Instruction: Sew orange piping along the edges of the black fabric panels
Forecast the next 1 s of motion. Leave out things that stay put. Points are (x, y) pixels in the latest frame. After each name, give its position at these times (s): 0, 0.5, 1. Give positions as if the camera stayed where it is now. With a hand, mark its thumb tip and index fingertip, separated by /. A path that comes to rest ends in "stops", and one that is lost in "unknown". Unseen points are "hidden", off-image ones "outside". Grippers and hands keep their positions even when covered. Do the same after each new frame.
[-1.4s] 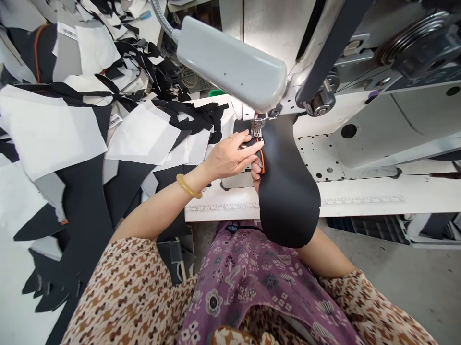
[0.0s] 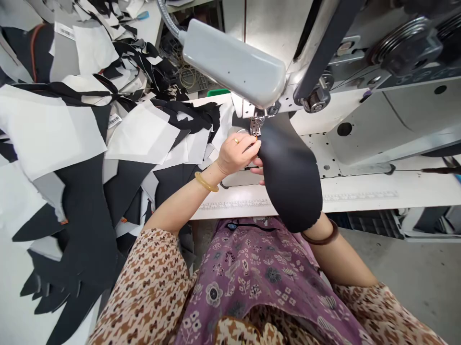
black and white fabric panel with orange piping: (287, 168) (281, 150) (282, 142)
left hand: (254, 146)/(259, 145) (252, 146)/(257, 147) (243, 124)/(242, 115)
right hand: (289, 157)/(266, 157) (295, 154)/(292, 153) (291, 133)/(292, 135)

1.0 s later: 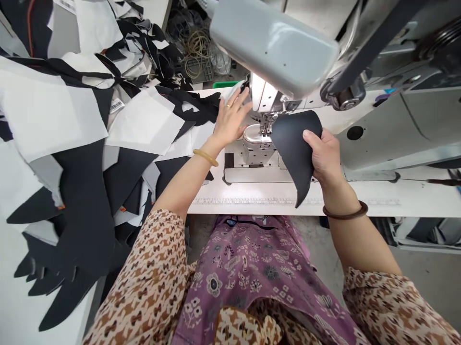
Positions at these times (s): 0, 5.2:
black and white fabric panel with orange piping: (292, 142) (245, 98)
left hand: (252, 120)/(251, 110) (257, 115)/(265, 109)
right hand: (303, 133)/(303, 134) (279, 145)/(279, 135)

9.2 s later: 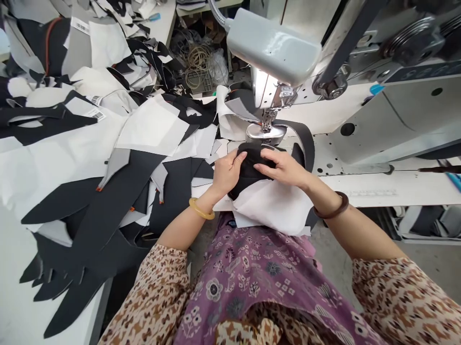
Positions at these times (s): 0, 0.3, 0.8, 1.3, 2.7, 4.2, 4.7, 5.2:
black, white and grey fabric panel: (268, 192) (261, 176) (268, 174) (280, 173) (281, 168) (286, 154) stops
left hand: (247, 152)/(247, 158) (243, 127)/(245, 116) (244, 144)/(257, 143) (252, 149)/(264, 139) (256, 149)/(269, 139) (272, 148)/(266, 148) (266, 145)/(270, 146) (261, 137)/(269, 137)
right hand: (255, 167)/(259, 165) (251, 143)/(266, 145) (264, 140)/(276, 147) (282, 116)/(293, 129) (283, 114)/(287, 124) unknown

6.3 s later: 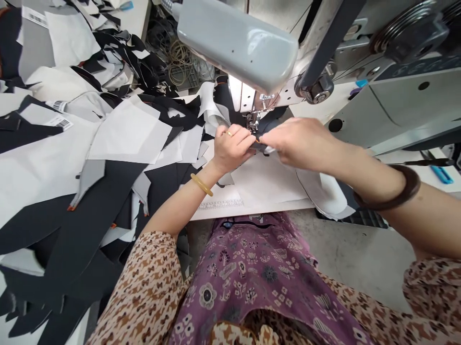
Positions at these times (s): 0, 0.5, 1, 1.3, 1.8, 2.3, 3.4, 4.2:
black, white and grey fabric panel: (281, 163) (276, 161) (285, 158) (289, 161) (285, 174) (293, 167) (290, 160) (295, 172)
left hand: (254, 143)/(251, 141) (244, 145)/(252, 141) (255, 150)/(253, 152) (259, 149)/(254, 149) (251, 145)/(251, 150) (257, 143)/(253, 148) (251, 148)/(258, 145) (250, 153)/(256, 153)
right hand: (281, 145)/(272, 150) (275, 144)/(272, 155) (281, 177)/(290, 176) (286, 174)/(280, 169) (299, 192)/(293, 182) (299, 162)/(297, 163) (294, 163)/(288, 168) (273, 167)/(269, 174)

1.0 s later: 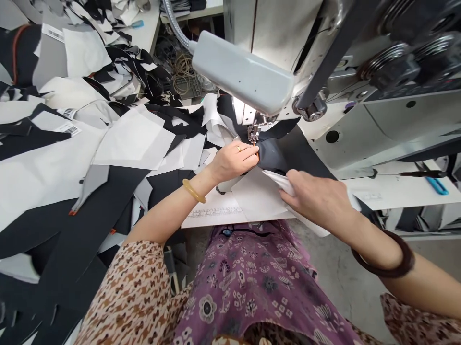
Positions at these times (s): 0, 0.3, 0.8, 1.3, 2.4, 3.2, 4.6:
black, white and grey fabric panel: (285, 168) (288, 170) (284, 183) (292, 176) (289, 169) (294, 181) (300, 182)
right hand: (281, 185)/(289, 185) (285, 183)/(280, 177) (298, 200)/(292, 191) (298, 171)/(296, 172) (293, 172)/(287, 177) (273, 176)/(269, 183) (294, 176)/(296, 166)

